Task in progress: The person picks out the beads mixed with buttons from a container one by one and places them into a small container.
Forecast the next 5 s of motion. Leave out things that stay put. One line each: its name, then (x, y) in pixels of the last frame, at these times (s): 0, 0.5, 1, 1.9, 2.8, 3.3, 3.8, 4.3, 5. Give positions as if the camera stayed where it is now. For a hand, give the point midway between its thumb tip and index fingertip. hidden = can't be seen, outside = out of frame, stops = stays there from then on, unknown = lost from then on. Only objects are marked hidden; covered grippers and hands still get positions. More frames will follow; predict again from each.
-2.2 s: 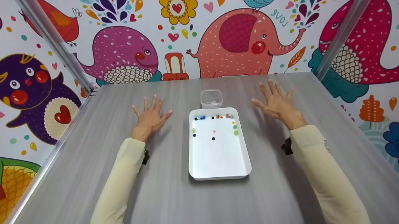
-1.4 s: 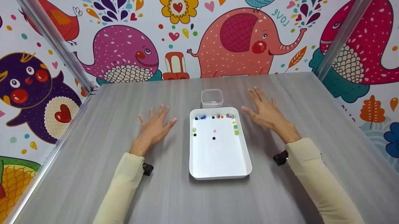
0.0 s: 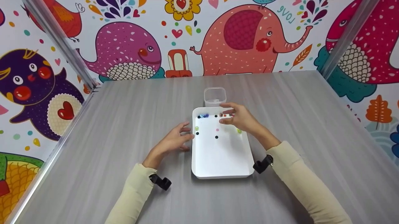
right hand: (219, 116) (213, 119) (209, 124) (203, 129) (199, 130) (197, 130) (197, 131) (197, 130) (201, 125)

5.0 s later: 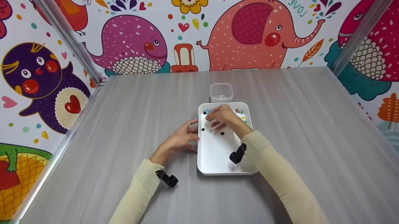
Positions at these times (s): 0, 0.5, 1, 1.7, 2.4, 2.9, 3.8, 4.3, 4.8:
right hand: (206, 121) (209, 114) (214, 104) (222, 97) (224, 95) (226, 97) (225, 99) (225, 99) (221, 100)

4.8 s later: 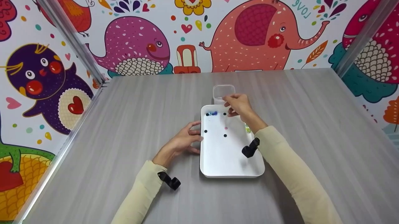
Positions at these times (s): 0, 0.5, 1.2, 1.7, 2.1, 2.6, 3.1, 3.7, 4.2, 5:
right hand: (224, 102) (218, 107) (214, 113) (212, 115) (212, 115) (210, 117) (210, 117) (210, 116) (210, 114) (217, 108)

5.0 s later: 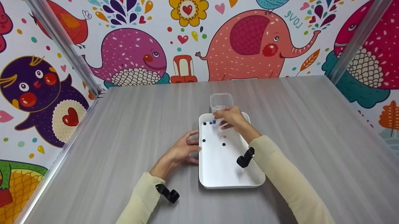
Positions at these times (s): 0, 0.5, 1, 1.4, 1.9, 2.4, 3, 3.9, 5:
right hand: (215, 117) (221, 112) (224, 107) (222, 108) (223, 107) (224, 109) (224, 109) (219, 117) (216, 123)

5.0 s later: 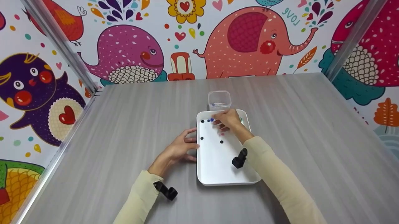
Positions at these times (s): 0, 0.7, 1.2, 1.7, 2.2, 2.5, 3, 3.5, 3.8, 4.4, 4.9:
right hand: (214, 120) (214, 123) (213, 124) (212, 124) (213, 123) (215, 120) (216, 118) (218, 114) (218, 110) (222, 105) (222, 106)

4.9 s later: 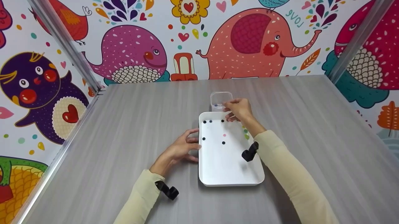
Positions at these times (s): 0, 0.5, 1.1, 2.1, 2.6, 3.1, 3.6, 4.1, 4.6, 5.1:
right hand: (224, 106) (225, 106) (226, 107) (227, 111) (228, 113) (229, 117) (229, 118) (227, 120) (227, 123) (227, 124)

